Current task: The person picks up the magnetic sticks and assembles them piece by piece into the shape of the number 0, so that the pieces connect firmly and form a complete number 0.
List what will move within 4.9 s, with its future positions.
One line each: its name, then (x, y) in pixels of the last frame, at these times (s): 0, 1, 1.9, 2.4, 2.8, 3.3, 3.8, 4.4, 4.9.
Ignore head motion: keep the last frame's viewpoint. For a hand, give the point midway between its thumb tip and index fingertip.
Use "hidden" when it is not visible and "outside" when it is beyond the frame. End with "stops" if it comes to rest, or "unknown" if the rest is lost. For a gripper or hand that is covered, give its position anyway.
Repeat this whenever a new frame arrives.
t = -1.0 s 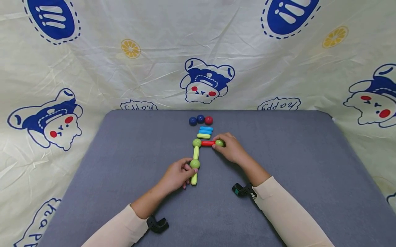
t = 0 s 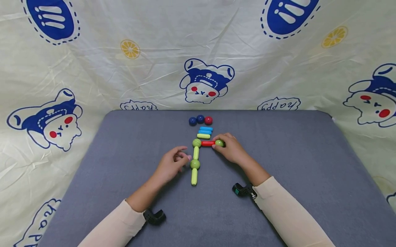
dark blue magnetic ball: (192, 121) (192, 121) (192, 121) (193, 121) (192, 123) (191, 125) (190, 125) (188, 132) (186, 142)
left hand: (196, 152) (192, 127) (197, 122) (200, 120) (201, 123) (200, 124) (198, 125) (197, 132) (196, 143)

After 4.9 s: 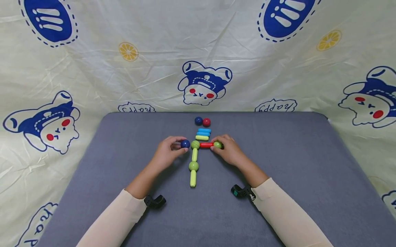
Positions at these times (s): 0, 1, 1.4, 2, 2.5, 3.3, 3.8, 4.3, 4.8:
dark blue magnetic ball: (185, 144) (191, 176) (192, 188) stops
left hand: (194, 144) (200, 175) (201, 188) stops
right hand: (218, 145) (218, 144) (218, 144) (218, 144) (218, 144) (214, 138) (210, 137) (211, 138) (214, 136)

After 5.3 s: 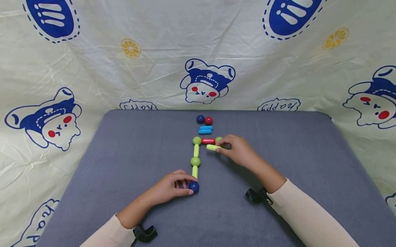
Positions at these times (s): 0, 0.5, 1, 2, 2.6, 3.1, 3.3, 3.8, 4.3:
lime green magnetic stick: (213, 148) (214, 169) (209, 182) stops
right hand: (223, 148) (223, 169) (218, 182) (216, 182) (223, 158) (224, 138) (223, 134) (221, 124) (218, 120)

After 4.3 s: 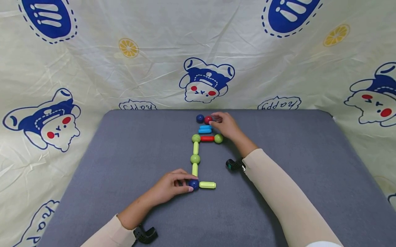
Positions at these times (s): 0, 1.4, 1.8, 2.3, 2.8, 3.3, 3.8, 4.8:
red magnetic ball: (208, 119) (209, 119) (212, 117) (214, 120) (218, 133) (222, 149) (222, 167) (221, 184)
right hand: (217, 119) (217, 117) (220, 116) (221, 121) (225, 133) (228, 148) (228, 166) (227, 184)

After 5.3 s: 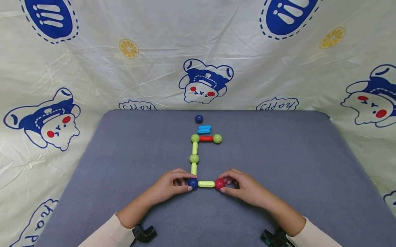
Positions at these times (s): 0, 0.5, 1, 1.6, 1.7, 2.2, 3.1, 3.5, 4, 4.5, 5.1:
left hand: (201, 181) (200, 178) (194, 166) (197, 141) (199, 137) (205, 128) (208, 131) (208, 131) (208, 131) (209, 125) (215, 129)

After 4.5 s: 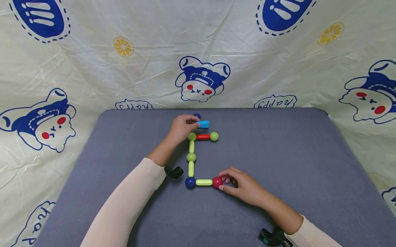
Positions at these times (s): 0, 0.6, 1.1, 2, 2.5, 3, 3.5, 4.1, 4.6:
light blue magnetic stick: (203, 123) (208, 131) (209, 141) (215, 163) (217, 169) stops
left hand: (206, 124) (212, 128) (214, 136) (222, 155) (225, 161) (225, 162) (225, 162) (217, 147) (206, 131)

